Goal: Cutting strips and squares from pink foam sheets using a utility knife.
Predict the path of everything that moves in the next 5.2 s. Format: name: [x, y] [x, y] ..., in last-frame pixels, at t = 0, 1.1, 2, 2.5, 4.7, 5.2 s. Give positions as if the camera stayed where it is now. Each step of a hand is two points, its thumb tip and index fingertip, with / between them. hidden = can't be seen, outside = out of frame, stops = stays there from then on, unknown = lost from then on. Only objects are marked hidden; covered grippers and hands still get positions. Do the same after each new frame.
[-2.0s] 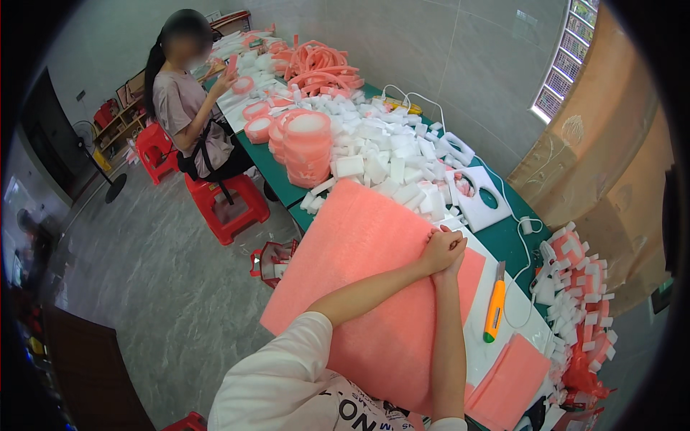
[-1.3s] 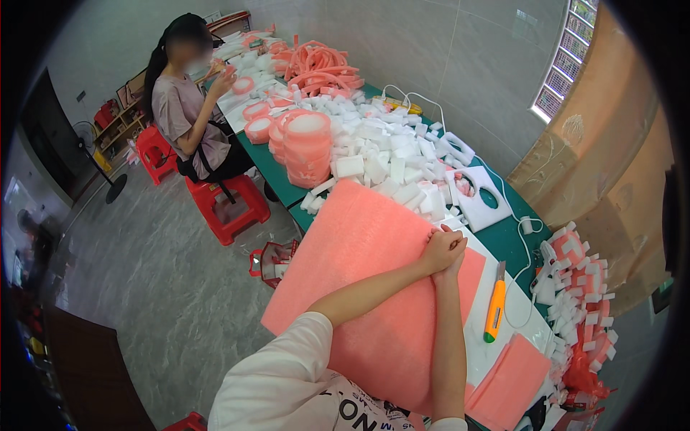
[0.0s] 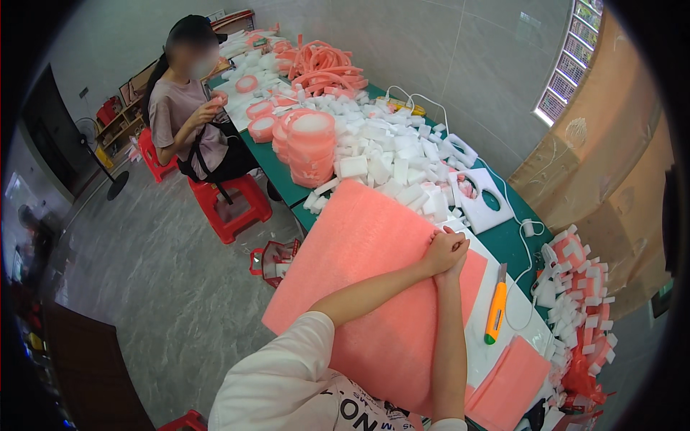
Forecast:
right hand: [454, 239]/[445, 236] [454, 240]/[442, 235] [474, 231]/[466, 227] [427, 296]/[436, 314] [420, 296]/[423, 313] [451, 275]/[475, 260]

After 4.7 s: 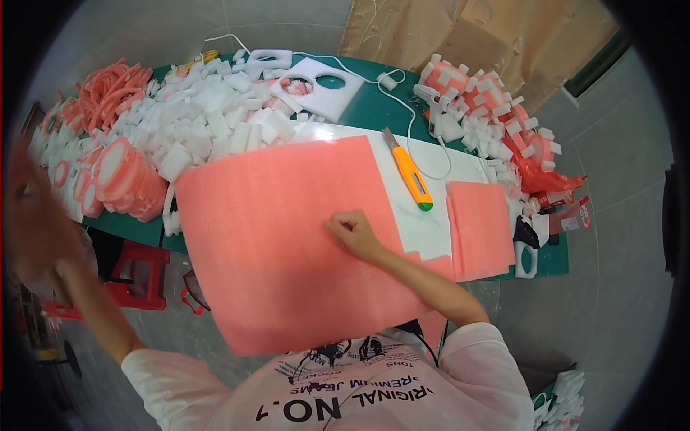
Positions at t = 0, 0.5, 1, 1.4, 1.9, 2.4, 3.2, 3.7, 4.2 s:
orange and green utility knife: [408, 171] [408, 171] [408, 171] [408, 171] [408, 171] [408, 171] [408, 171] [399, 152] [383, 157]
pink foam strip: hidden [352, 182] [367, 199] [372, 194] [370, 191] [378, 199] [383, 205] [379, 196] [382, 202]
right hand: [327, 222]/[344, 233] [341, 177]/[353, 146] [362, 199]/[368, 175] [363, 191]/[369, 169] [365, 194]/[371, 171] [386, 253]/[391, 235] [392, 261]/[398, 249] [399, 173]/[409, 149] [378, 154]/[384, 158]

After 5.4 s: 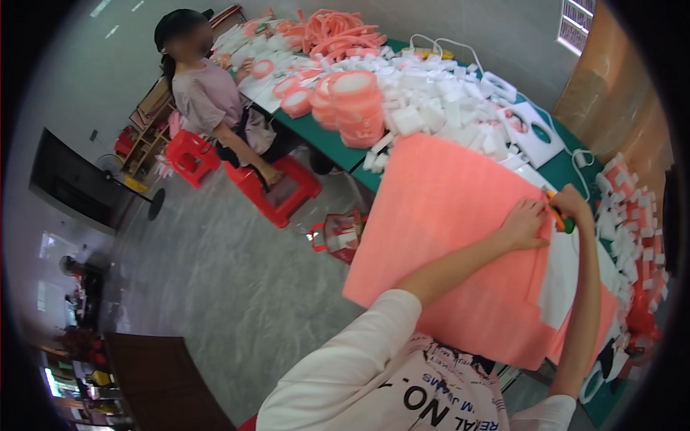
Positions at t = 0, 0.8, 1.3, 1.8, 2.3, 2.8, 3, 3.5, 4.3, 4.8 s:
orange and green utility knife: [560, 211] [547, 224] [547, 227] [542, 231] [544, 232] [547, 229] [547, 229] [547, 232] [542, 269] [549, 280]
pink foam strip: [540, 253] [540, 254] [538, 260] [532, 282] [550, 212] [535, 278] [537, 287] [539, 284] [547, 234] [546, 244]
left hand: [544, 244]/[542, 218] [540, 257]/[538, 239] [529, 250]/[530, 240] [551, 184]/[555, 181] [546, 204]/[549, 201] [546, 203]/[546, 201] [546, 200]/[546, 199] [546, 199]/[547, 200] [549, 200]/[548, 198] [549, 212]/[552, 212]
right hand: [552, 203]/[560, 204] [541, 221]/[546, 209] [541, 217]/[549, 224] [538, 228]/[542, 234] [542, 229]/[544, 236] [545, 222]/[548, 232] [544, 222]/[547, 236] [544, 224]/[548, 235] [538, 273]/[544, 279] [546, 283]/[552, 283]

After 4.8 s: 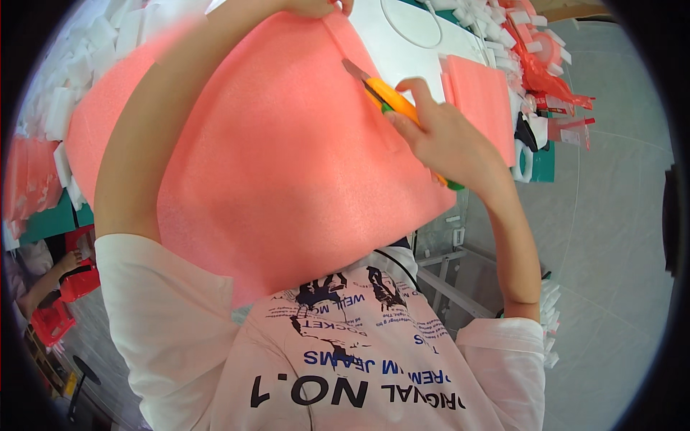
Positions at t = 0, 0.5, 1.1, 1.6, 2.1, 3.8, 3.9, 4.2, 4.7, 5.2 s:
orange and green utility knife: [401, 111] [400, 112] [406, 159] [415, 187] [421, 219] [430, 156] [430, 156] [429, 155] [420, 152] [425, 193]
pink foam strip: [358, 59] [362, 60] [374, 89] [375, 92] [376, 95] [231, 141] [231, 141] [234, 142] [238, 144] [270, 178]
left hand: [336, 16]/[339, 13] [344, 37]/[335, 13] [343, 36]/[333, 11] [341, 37]/[333, 12] [338, 35]/[330, 10] [248, 76]/[263, 61] [249, 75]/[264, 60] unknown
right hand: [399, 118]/[406, 109] [390, 114]/[391, 92] [402, 175]/[407, 150] [411, 205]/[415, 175] [419, 235]/[424, 206] [443, 152]/[426, 157] [443, 152]/[426, 157] [441, 152]/[426, 157] [424, 166]/[422, 136] [428, 214]/[429, 176]

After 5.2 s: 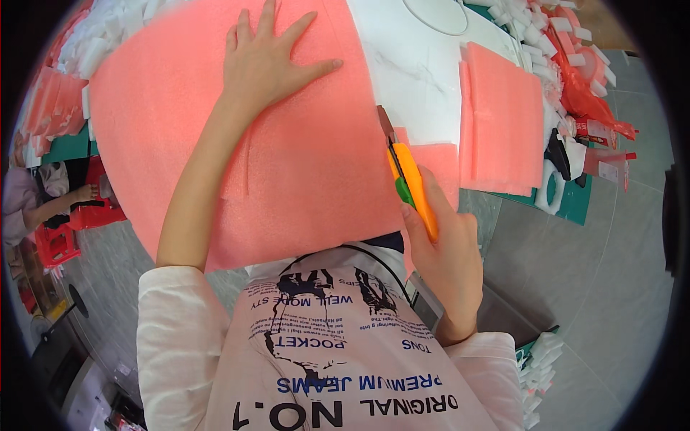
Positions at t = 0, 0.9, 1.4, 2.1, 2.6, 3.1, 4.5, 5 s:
orange and green utility knife: [411, 183] [429, 214] [452, 167] [447, 151] [452, 152] [423, 30] [405, 18] [405, 18]
pink foam strip: [241, 135] [246, 143] [246, 151] [242, 160] [242, 158] hidden [240, 129] [244, 136]
pink foam strip: hidden hidden hidden hidden hidden hidden [355, 72] [344, 53]
left hand: [327, 61]/[303, 17] [334, 59]/[306, 10] [333, 60]/[306, 12] [331, 67]/[315, 16] [330, 68]/[312, 17] [338, 71]/[317, 18] [317, 23]/outside [321, 21]/outside
right hand: [411, 210]/[420, 165] [433, 251]/[445, 210] [483, 187]/[462, 151] [501, 161]/[448, 136] [499, 170]/[462, 140] [436, 62]/[441, 35] outside outside

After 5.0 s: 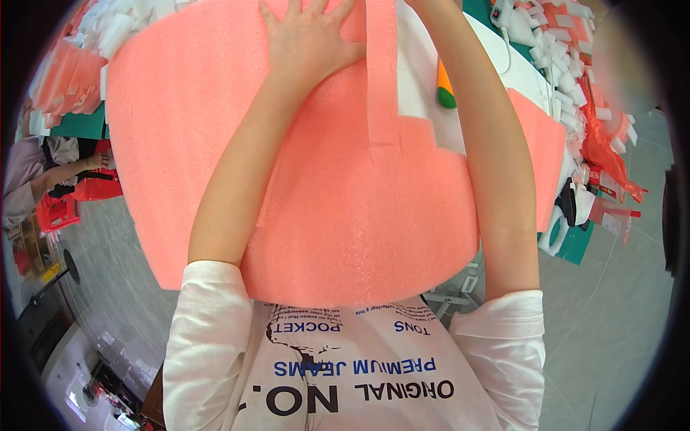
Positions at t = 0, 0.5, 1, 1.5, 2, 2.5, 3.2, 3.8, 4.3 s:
large pink foam sheet: [286, 145] [286, 145] [286, 145] [286, 145] [286, 145] [286, 145] [286, 145] [267, 122] [265, 114]
pink foam strip: [277, 151] [278, 144] [278, 137] [279, 129] [279, 129] [279, 129] [288, 96] [276, 86] [295, 77]
pink foam strip: [382, 70] [388, 16] outside outside hidden hidden hidden hidden hidden
left hand: [369, 38]/outside [373, 45]/outside [378, 43]/[353, 1] outside outside unknown

